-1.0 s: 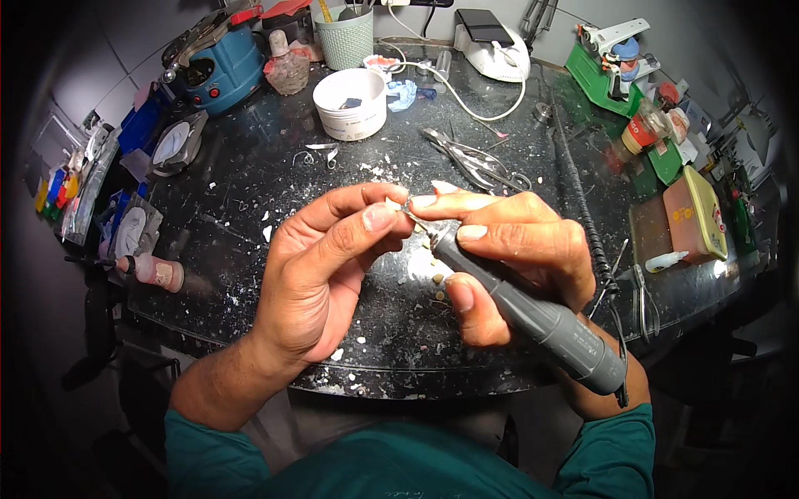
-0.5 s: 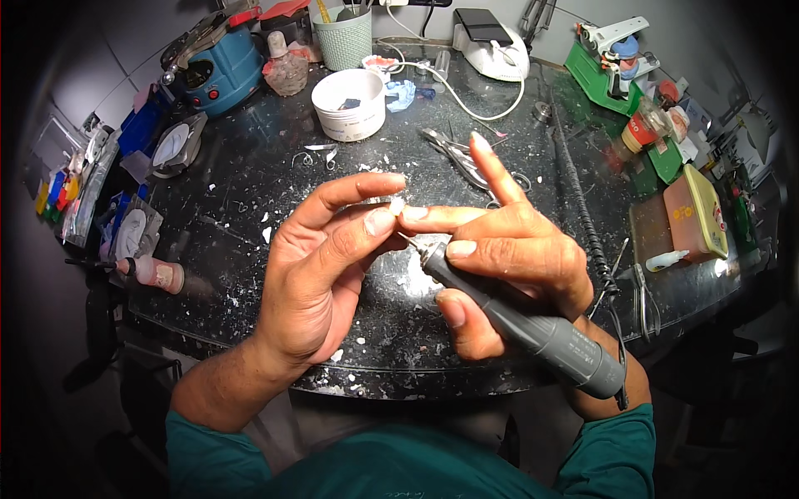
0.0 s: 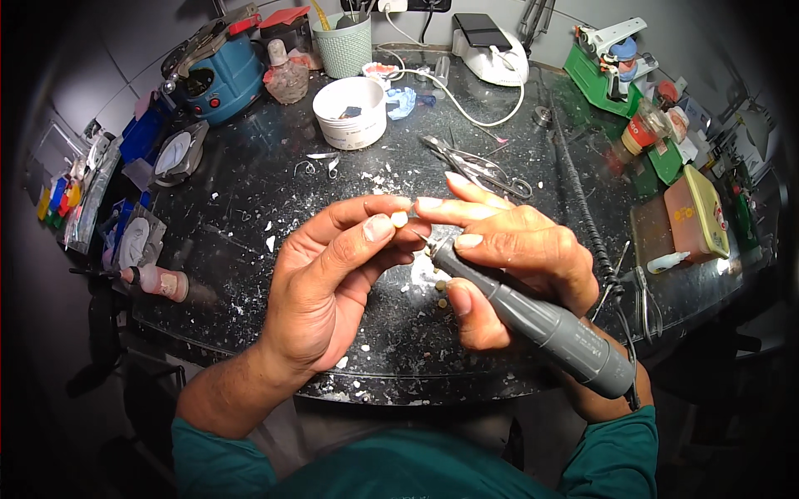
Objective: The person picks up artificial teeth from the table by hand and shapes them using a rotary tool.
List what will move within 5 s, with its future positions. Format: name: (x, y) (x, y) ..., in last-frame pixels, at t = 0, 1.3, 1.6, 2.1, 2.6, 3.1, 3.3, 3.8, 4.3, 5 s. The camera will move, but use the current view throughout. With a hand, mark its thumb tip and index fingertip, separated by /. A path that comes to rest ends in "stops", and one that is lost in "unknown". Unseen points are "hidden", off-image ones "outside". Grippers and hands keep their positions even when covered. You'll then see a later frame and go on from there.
small ivory artificial tooth: (399, 220) hidden (402, 232) stops
right hand: (442, 288)/(469, 238) (441, 296)/(459, 254) (443, 297)/(462, 251) (431, 293)/(459, 257) (431, 295)/(457, 257) (430, 297)/(457, 255) (429, 297)/(455, 255) (434, 297)/(462, 250) stops

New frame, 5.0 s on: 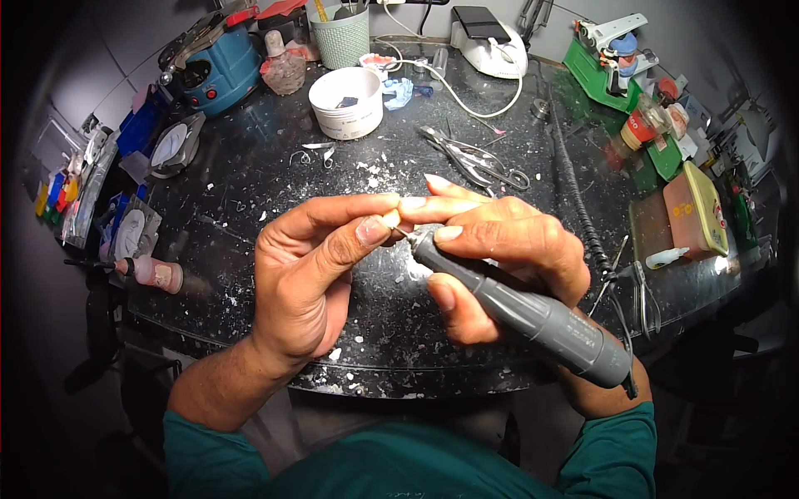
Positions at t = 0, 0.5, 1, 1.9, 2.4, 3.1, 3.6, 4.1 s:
left hand: (366, 232)/(379, 202) (366, 227)/(381, 197) (360, 216)/(382, 189) (351, 221)/(374, 191) (364, 229)/(382, 201) (370, 233)/(374, 201) (379, 251)/(363, 209) (380, 249)/(363, 212)

